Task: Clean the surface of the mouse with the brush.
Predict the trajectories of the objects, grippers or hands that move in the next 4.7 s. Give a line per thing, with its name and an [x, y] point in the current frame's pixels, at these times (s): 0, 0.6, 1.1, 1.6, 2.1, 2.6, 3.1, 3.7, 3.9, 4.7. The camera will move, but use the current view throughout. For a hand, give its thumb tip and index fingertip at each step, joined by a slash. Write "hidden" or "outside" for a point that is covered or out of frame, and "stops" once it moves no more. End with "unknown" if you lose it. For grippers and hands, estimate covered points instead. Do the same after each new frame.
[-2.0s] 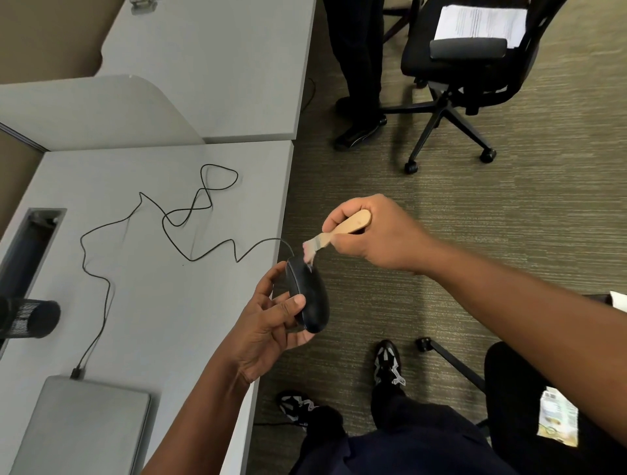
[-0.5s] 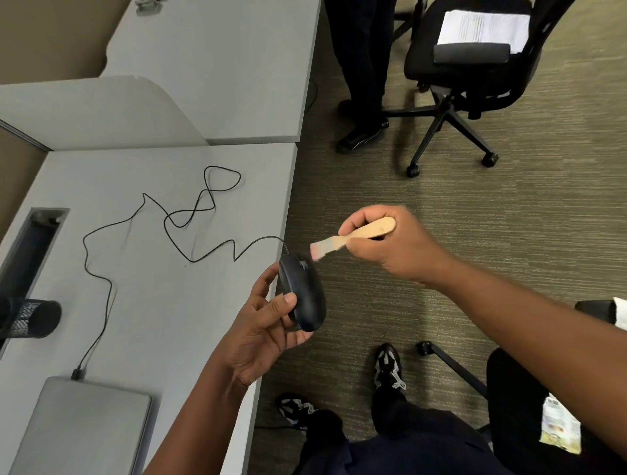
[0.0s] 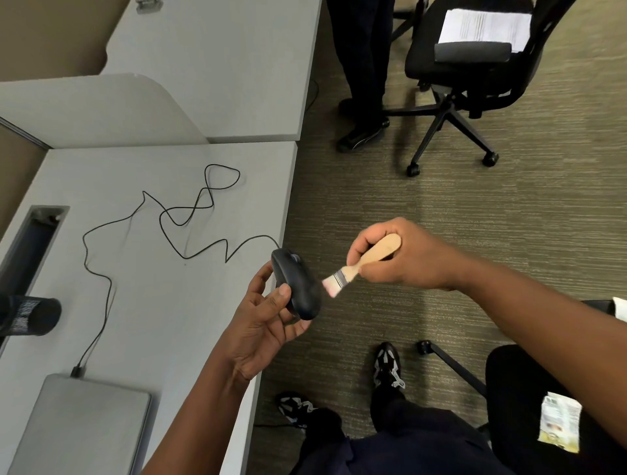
black wired mouse: [297, 284] [291, 281] [287, 271] [289, 266] [292, 268] [287, 266] [291, 270] [302, 278] stops
small wooden-handled brush: [362, 263] [356, 247] [364, 261] [361, 259] [336, 247] [370, 243] [363, 236] [367, 235] stops
left hand: [299, 298]/[289, 262] [296, 289]/[292, 262] [290, 273]/[294, 258] [289, 274]/[293, 255] [289, 272]/[296, 253] [283, 273]/[291, 253] [285, 280]/[294, 256] [291, 286]/[299, 252] [290, 285]/[285, 243] [320, 322]/[294, 245]
right hand: [362, 273]/[353, 267] [354, 262]/[347, 254] [368, 271]/[359, 267] [362, 268]/[356, 258] [331, 256]/[329, 250] [362, 251]/[358, 244] [360, 248]/[355, 239] [364, 245]/[359, 234] stops

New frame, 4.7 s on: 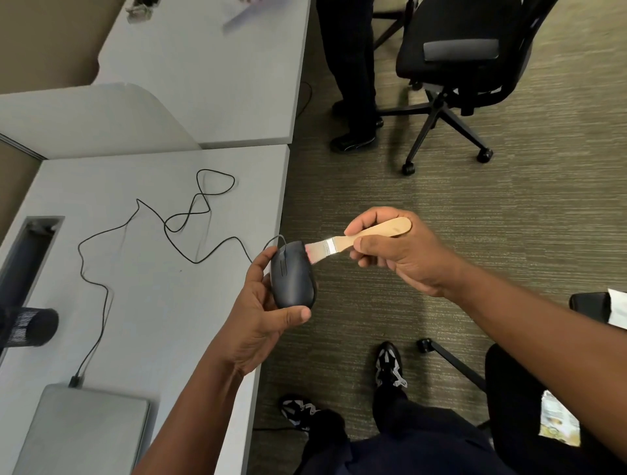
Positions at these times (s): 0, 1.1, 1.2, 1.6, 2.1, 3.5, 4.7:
small wooden-handled brush: [358, 238] [341, 257] [341, 257] [345, 229] [326, 259] [336, 264] [324, 223]
right hand: [356, 247]/[349, 237] [334, 263]/[328, 260] [334, 264]/[327, 261] [343, 236]/[338, 228] [333, 267]/[319, 258] [336, 268]/[339, 271] [320, 226]/[318, 226]

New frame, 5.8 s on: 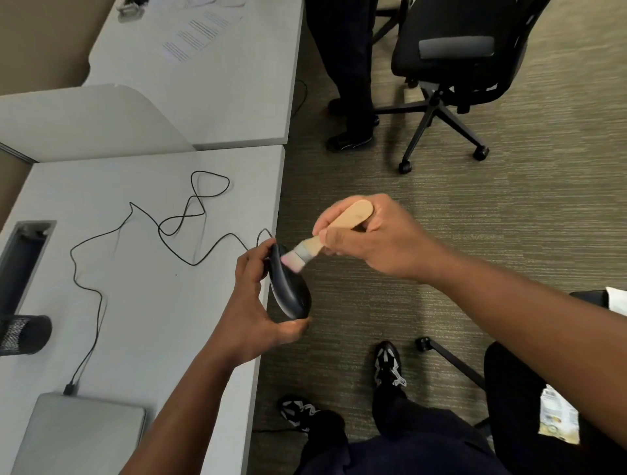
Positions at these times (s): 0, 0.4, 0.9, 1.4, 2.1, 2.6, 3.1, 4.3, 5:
black wired mouse: [289, 282] [284, 280] [278, 276] [284, 279] [278, 275] [296, 296] [293, 293] [291, 295] [269, 286]
small wooden-handled brush: [327, 235] [328, 264] [326, 268] [346, 266] [339, 255] [332, 227] [331, 217] [307, 264] [335, 231]
left hand: [309, 329]/[277, 243] [310, 326]/[272, 241] [307, 316]/[268, 244] [310, 321]/[278, 253] [294, 316]/[283, 255] [306, 343]/[294, 259] [300, 347]/[290, 259] [306, 342]/[285, 252] [295, 330]/[255, 245]
right hand: [323, 236]/[320, 238] [326, 265]/[323, 269] [327, 271]/[319, 269] [350, 267]/[336, 262] [348, 254]/[333, 250] [332, 225]/[326, 228] [328, 215]/[322, 217] [307, 275]/[294, 273] [328, 235]/[326, 235]

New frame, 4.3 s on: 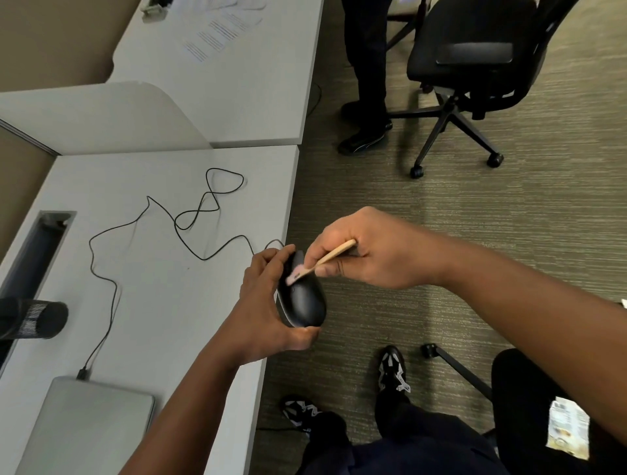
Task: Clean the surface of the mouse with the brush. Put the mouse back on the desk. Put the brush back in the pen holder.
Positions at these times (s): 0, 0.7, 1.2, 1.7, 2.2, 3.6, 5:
black wired mouse: [303, 291] [283, 280] [273, 274] [250, 270] [223, 274] [196, 258] [206, 258]
small wooden-handled brush: [320, 261] [350, 229] [348, 215] [268, 247] [223, 255] [190, 226] [67, 281]
left hand: [315, 337]/[298, 249] [305, 325]/[269, 240] [301, 312]/[242, 233] [284, 295]/[192, 241] [245, 305]/[174, 255] [168, 266]/[180, 260] [97, 373]/[86, 372]
right hand: [320, 271]/[308, 269] [342, 232]/[340, 233] [340, 219]/[328, 219] [246, 304]/[246, 254] [207, 312]/[208, 267] [194, 270]/[195, 247] [53, 295]/[61, 300]

